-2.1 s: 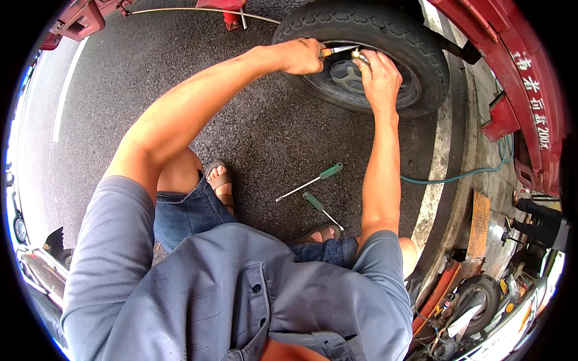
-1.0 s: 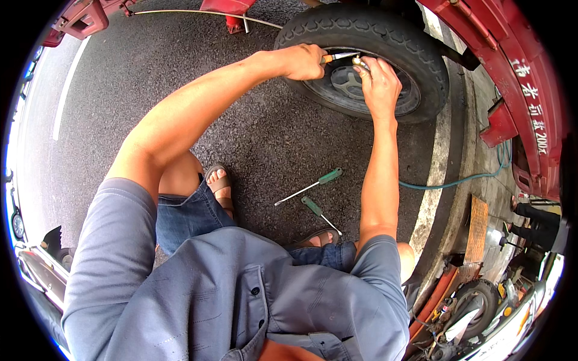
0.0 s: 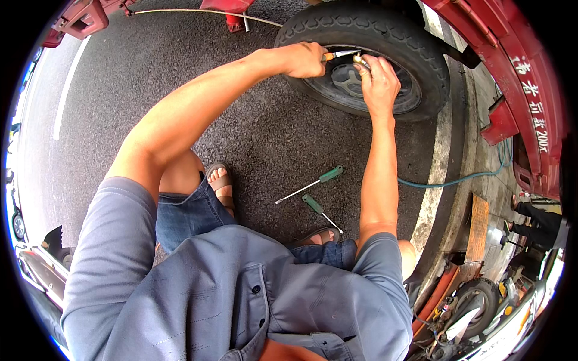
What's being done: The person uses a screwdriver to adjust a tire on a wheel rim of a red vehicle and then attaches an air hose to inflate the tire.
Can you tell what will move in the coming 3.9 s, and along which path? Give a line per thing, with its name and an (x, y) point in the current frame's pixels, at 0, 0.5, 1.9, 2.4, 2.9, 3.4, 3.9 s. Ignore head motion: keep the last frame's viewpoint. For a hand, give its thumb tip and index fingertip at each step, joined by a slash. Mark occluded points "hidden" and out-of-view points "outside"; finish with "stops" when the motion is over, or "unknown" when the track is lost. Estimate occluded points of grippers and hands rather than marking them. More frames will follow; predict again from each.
orange-handled pliers: (331, 55) (329, 59) (266, 151) stops
left hand: (319, 68)/(315, 67) (317, 71)/(314, 68) (339, 49)/outside stops

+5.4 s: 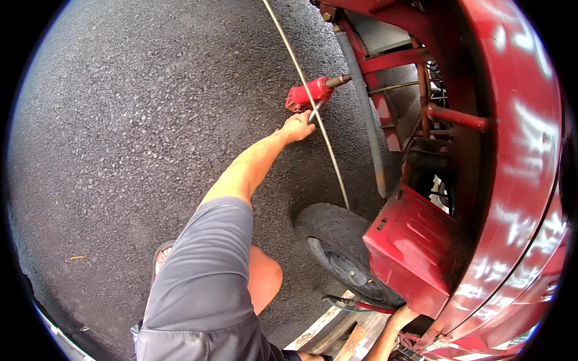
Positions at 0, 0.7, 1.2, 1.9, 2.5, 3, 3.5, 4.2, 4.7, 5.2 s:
air hose with brass inflator chuck: (363, 307) (365, 306) (368, 305) (375, 308) (358, 278) (355, 270) (334, 265) (362, 267) stops
red bottle jack: (311, 94) (309, 92) (305, 96) (320, 110) stops
left hand: (314, 126)/(310, 116) (313, 123)/(309, 115) (315, 121)/(310, 112) (301, 165)/(296, 148) (371, 266)/(410, 229) (371, 262)/(411, 235) (383, 254)/(405, 218) (394, 256)/(407, 225) (394, 258)/(407, 225) (366, 262)/(407, 231)
right hand: (415, 295)/(422, 291) (414, 295)/(422, 291) (423, 291)/(425, 289) (418, 286)/(421, 282) (356, 282)/(359, 270) (356, 274)/(354, 266) (331, 268)/(333, 263) (357, 269)/(364, 268) stops

